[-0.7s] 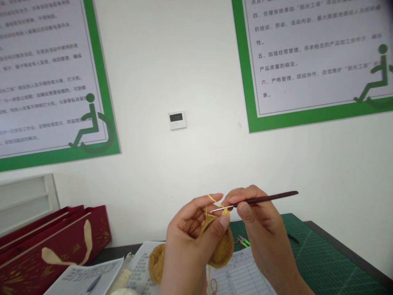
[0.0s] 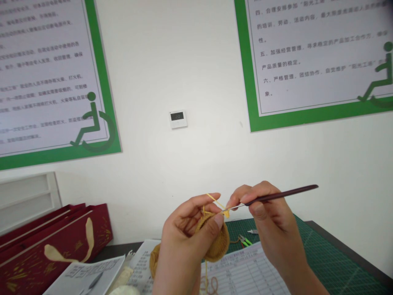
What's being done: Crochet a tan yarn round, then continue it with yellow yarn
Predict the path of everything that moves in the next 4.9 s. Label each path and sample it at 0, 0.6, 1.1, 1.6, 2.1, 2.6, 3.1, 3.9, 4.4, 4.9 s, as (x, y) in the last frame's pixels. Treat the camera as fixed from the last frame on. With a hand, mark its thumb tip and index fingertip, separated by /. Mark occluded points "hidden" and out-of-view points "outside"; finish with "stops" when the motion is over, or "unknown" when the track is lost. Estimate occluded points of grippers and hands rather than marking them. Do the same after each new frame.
crochet hook with dark red handle: (270, 197) (300, 251) (272, 240) (298, 240) (251, 198) (253, 202) (259, 239) (261, 207) (258, 196) (283, 203)
tan crocheted round: (214, 238) (214, 237) (217, 237) (216, 233) (217, 234) (218, 235) (230, 254) (218, 240) stops
yellow yarn strand: (214, 201) (214, 201) (212, 200) (214, 198) (216, 199) (213, 199) (229, 207) (216, 199) stops
left hand: (227, 212)/(218, 197) (227, 213)/(215, 196) (226, 212)/(214, 192) (229, 209)/(215, 193) (231, 210)/(220, 195) (226, 210)/(214, 193) (245, 227)/(232, 202) (233, 214)/(221, 194) (227, 212)/(216, 193) (226, 212)/(217, 194)
right hand: (253, 201)/(246, 203) (243, 225)/(234, 225) (234, 222)/(233, 220) (245, 220)/(241, 216) (238, 195)/(239, 209) (236, 199)/(237, 211) (245, 225)/(243, 236) (237, 209)/(234, 210) (245, 200)/(239, 202) (256, 208)/(249, 210)

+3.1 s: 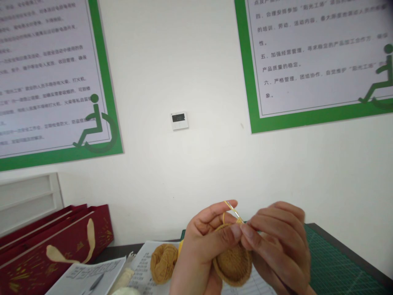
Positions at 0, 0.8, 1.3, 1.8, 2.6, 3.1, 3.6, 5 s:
crochet hook with dark red handle: (261, 242) (262, 210) (260, 198) (284, 206) (289, 245) (286, 253) (245, 196) (284, 208)
tan crocheted round: (232, 256) (220, 242) (219, 237) (218, 240) (222, 241) (222, 235) (221, 236) (219, 253)
yellow yarn strand: (230, 209) (217, 201) (215, 201) (215, 201) (213, 201) (212, 197) (218, 200) (220, 205)
left hand: (247, 230)/(234, 204) (235, 217)/(222, 196) (228, 215)/(218, 195) (228, 214)/(219, 197) (228, 217)/(216, 194) (233, 211)/(211, 188) (233, 215)/(221, 193) (239, 233)/(226, 195)
right hand: (246, 227)/(244, 238) (239, 212)/(236, 213) (247, 202)/(241, 205) (257, 211)/(250, 213) (241, 224)/(240, 224) (244, 224)/(239, 222) (237, 193)/(237, 213) (273, 212)/(263, 217)

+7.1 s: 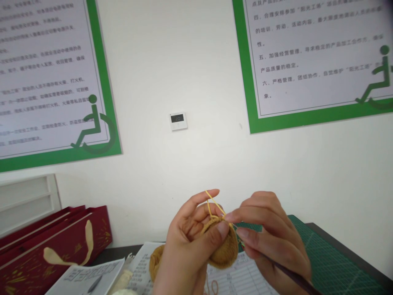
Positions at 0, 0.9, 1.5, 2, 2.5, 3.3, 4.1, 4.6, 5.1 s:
crochet hook with dark red handle: (279, 267) (283, 203) (248, 197) (260, 205) (258, 249) (296, 213) (260, 200) (274, 198) (307, 216)
tan crocheted round: (220, 243) (216, 236) (219, 235) (221, 239) (222, 246) (219, 252) (217, 242) (217, 235) (216, 237)
left hand: (231, 222)/(217, 192) (231, 213)/(212, 185) (231, 215)/(218, 189) (232, 217)/(218, 192) (238, 222)/(216, 192) (238, 229)/(219, 185) (236, 223)/(217, 193) (234, 226)/(217, 196) (234, 224)/(218, 197)
right hand: (240, 239)/(236, 245) (265, 204)/(254, 209) (242, 194)/(240, 213) (245, 208)/(240, 212) (238, 228)/(236, 244) (273, 218)/(263, 219) (254, 202)/(243, 208) (266, 204)/(257, 207) (267, 222)/(259, 222)

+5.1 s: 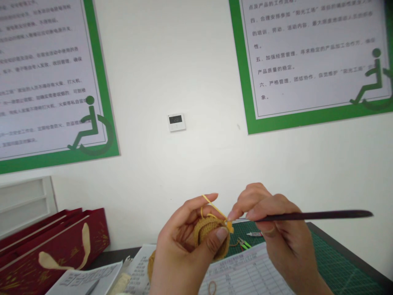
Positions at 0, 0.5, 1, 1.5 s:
crochet hook with dark red handle: (298, 216) (279, 269) (256, 261) (289, 207)
left hand: (229, 225)/(214, 199) (234, 231)/(215, 194) (234, 223)/(215, 192) (230, 219)/(206, 184)
right hand: (261, 223)/(253, 224) (253, 239)/(242, 243) (237, 229)/(234, 242) (268, 210)/(255, 213)

